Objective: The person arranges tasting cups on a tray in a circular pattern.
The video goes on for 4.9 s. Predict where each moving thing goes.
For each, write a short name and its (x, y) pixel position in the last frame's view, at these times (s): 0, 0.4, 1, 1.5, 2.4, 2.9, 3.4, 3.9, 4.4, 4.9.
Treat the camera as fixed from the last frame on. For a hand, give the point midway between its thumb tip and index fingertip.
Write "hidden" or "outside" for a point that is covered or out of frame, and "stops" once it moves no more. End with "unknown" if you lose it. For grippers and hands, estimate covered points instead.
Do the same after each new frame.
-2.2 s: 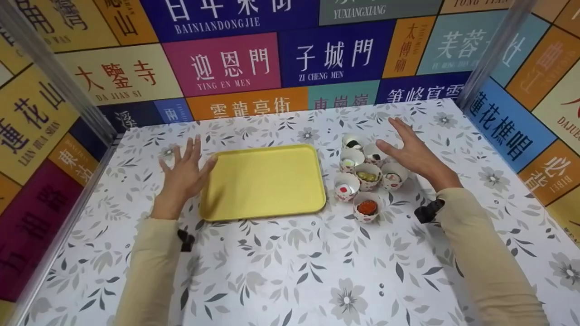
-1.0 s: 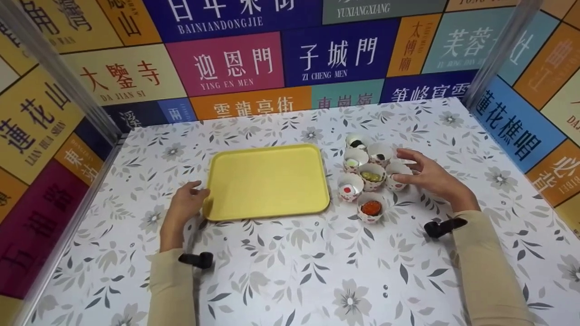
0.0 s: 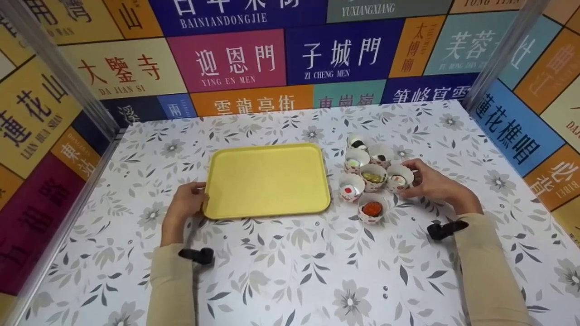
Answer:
paper cup with white and pink food: (400, 178) (400, 178) (402, 177) (404, 170) (380, 164) (357, 155) (336, 153) (313, 151) (298, 155) (288, 158)
right hand: (405, 176) (401, 175) (402, 172) (404, 165) (380, 156) (358, 150) (340, 147) (318, 145) (304, 151) (293, 154)

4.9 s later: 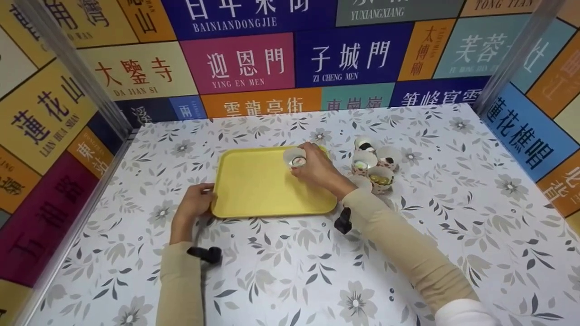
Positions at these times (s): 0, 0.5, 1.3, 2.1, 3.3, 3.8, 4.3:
paper cup with white and pink food: (295, 159) (285, 158) (273, 154) stops
right hand: (300, 155) (290, 155) (278, 149) (279, 149) (292, 145) (301, 138) (323, 148)

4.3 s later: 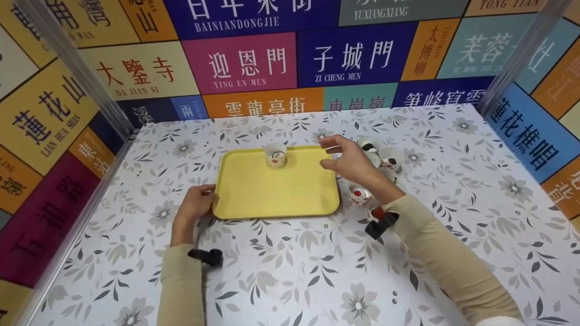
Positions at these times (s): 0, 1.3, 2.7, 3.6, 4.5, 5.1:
right hand: (325, 149) (380, 185) (384, 205) (381, 205) (378, 209) (369, 212)

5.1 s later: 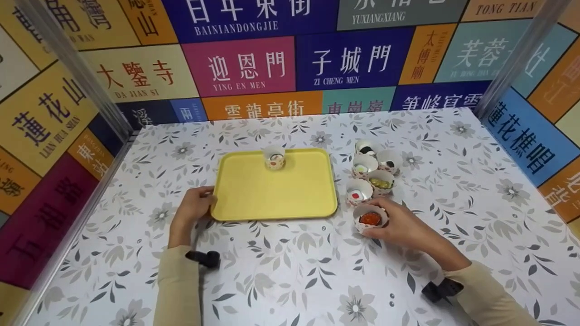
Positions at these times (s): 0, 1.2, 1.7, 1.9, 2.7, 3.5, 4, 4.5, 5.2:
paper cup with orange-red food: (370, 219) (333, 196) (314, 187) (308, 181) (301, 169) (294, 167) stops
right hand: (367, 214) (335, 190) (317, 181) (311, 175) (305, 165) (300, 163) (300, 160) (298, 158) (301, 153)

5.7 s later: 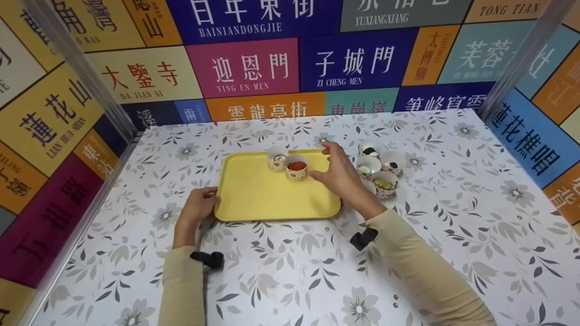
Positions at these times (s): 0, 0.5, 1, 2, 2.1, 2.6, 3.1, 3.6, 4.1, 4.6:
paper cup with small red piece: (367, 188) (367, 188) (367, 188) (362, 192) (362, 192) (360, 193) (355, 197) (351, 199) (353, 197) (350, 194)
right hand: (322, 153) (343, 160) (358, 167) (365, 180) (366, 181) (364, 184) (360, 188) (357, 191) stops

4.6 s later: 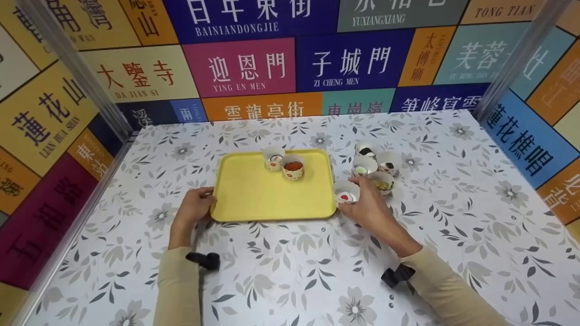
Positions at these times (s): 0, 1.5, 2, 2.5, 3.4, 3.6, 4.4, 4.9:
paper cup with small red piece: (346, 195) (303, 189) (299, 189) (293, 189) stops
right hand: (352, 188) (310, 183) (304, 185) (299, 184) (302, 181) (302, 181) (312, 182) (333, 182)

